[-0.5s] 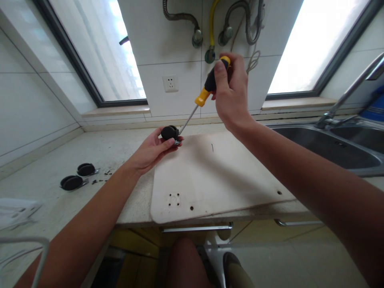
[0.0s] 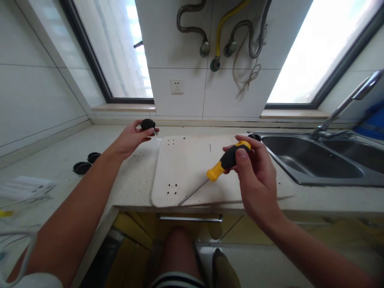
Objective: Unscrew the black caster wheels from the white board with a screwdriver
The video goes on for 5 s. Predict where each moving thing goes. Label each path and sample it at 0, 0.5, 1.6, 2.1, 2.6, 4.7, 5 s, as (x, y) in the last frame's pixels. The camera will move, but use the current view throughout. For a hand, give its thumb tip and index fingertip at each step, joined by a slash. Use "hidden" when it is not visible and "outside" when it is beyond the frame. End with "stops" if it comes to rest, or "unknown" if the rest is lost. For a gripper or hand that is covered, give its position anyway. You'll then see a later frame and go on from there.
yellow and black screwdriver: (218, 170) (248, 242) outside (158, 274) (162, 275) (216, 225) (224, 263)
black caster wheel: (148, 126) (92, 154) (101, 157) (103, 159) (102, 157) (109, 152) (112, 153)
left hand: (156, 130)/(149, 124) (107, 152)/(98, 153) (112, 153)/(105, 158) (108, 150)/(105, 154) (107, 149)/(107, 155) (122, 146)/(107, 144) (172, 176)/(175, 159)
right hand: (237, 150)/(238, 138) (271, 213)/(268, 174) (162, 263)/(158, 224) (166, 239)/(163, 213) (171, 240)/(166, 214) (227, 200)/(222, 180) (215, 246)/(218, 214)

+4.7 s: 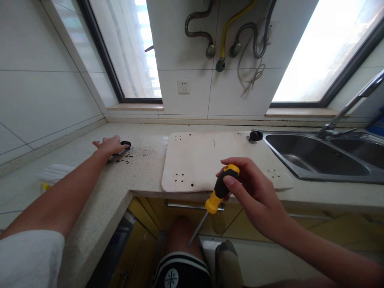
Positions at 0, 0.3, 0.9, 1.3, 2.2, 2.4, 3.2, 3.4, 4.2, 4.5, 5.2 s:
yellow and black screwdriver: (216, 198) (221, 220) (285, 264) (294, 249) (313, 124) (285, 121) (277, 123) (274, 123) stops
white board with holes: (218, 158) (218, 158) (211, 159) (207, 158) (197, 157) stops
left hand: (135, 141)/(123, 139) (179, 167)/(182, 152) (191, 185)/(204, 175) (206, 174)/(217, 159) (250, 142)/(254, 133) (249, 141)/(255, 133) stops
right hand: (225, 179)/(222, 165) (214, 207)/(218, 188) (271, 273)/(279, 242) (280, 271)/(279, 236) (325, 105)/(322, 111) (289, 105)/(288, 110) (279, 105)/(275, 107) (275, 107)/(271, 110) (277, 109)/(273, 108) (271, 111)/(270, 105) (271, 112)/(275, 111)

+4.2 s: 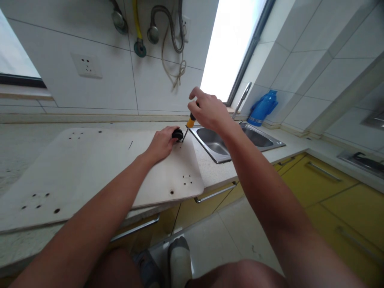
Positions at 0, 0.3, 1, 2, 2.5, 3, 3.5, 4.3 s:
yellow and black screwdriver: (192, 118) (189, 118) (190, 118) (189, 115) (191, 118) (184, 120) (180, 123) (181, 123)
right hand: (191, 102)/(190, 102) (186, 105)/(187, 99) (186, 105)/(190, 105) (193, 107)/(196, 91) (194, 109)/(193, 98) (187, 117)/(186, 103) (183, 121)/(180, 108) (185, 121)/(183, 107)

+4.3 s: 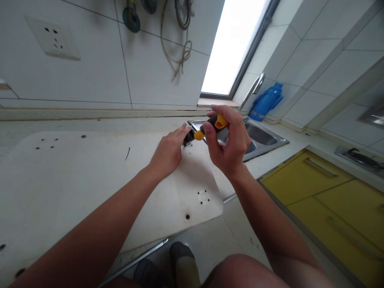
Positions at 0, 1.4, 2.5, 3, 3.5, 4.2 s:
yellow and black screwdriver: (204, 131) (202, 123) (199, 125) (202, 122) stops
right hand: (209, 127)/(210, 108) (200, 106)/(204, 106) (198, 107)/(199, 108) (205, 111)/(199, 103) (205, 110)/(202, 105) (207, 115)/(201, 101)

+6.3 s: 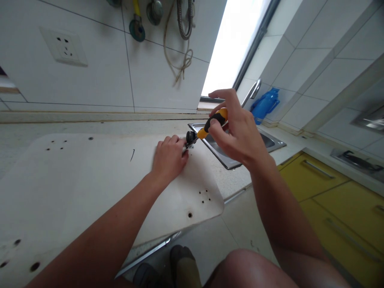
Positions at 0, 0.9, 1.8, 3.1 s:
yellow and black screwdriver: (206, 129) (207, 131) (221, 139) (217, 150)
left hand: (185, 150)/(185, 145) (184, 146)/(186, 146) (165, 134)/(165, 136) (188, 150)/(184, 136)
right hand: (211, 119)/(206, 103) (215, 117)/(212, 96) (251, 130)/(245, 128) (232, 148)/(226, 148)

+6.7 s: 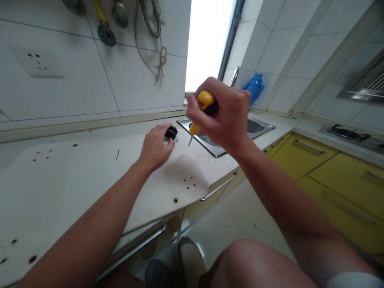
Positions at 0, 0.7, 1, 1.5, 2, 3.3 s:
yellow and black screwdriver: (199, 120) (191, 113) (187, 109) (181, 107) (182, 109) (184, 113)
right hand: (183, 98)/(194, 110) (191, 91)/(198, 104) (184, 89)/(192, 99) (174, 87)/(180, 93) (178, 97)/(179, 91) (179, 101)/(181, 94)

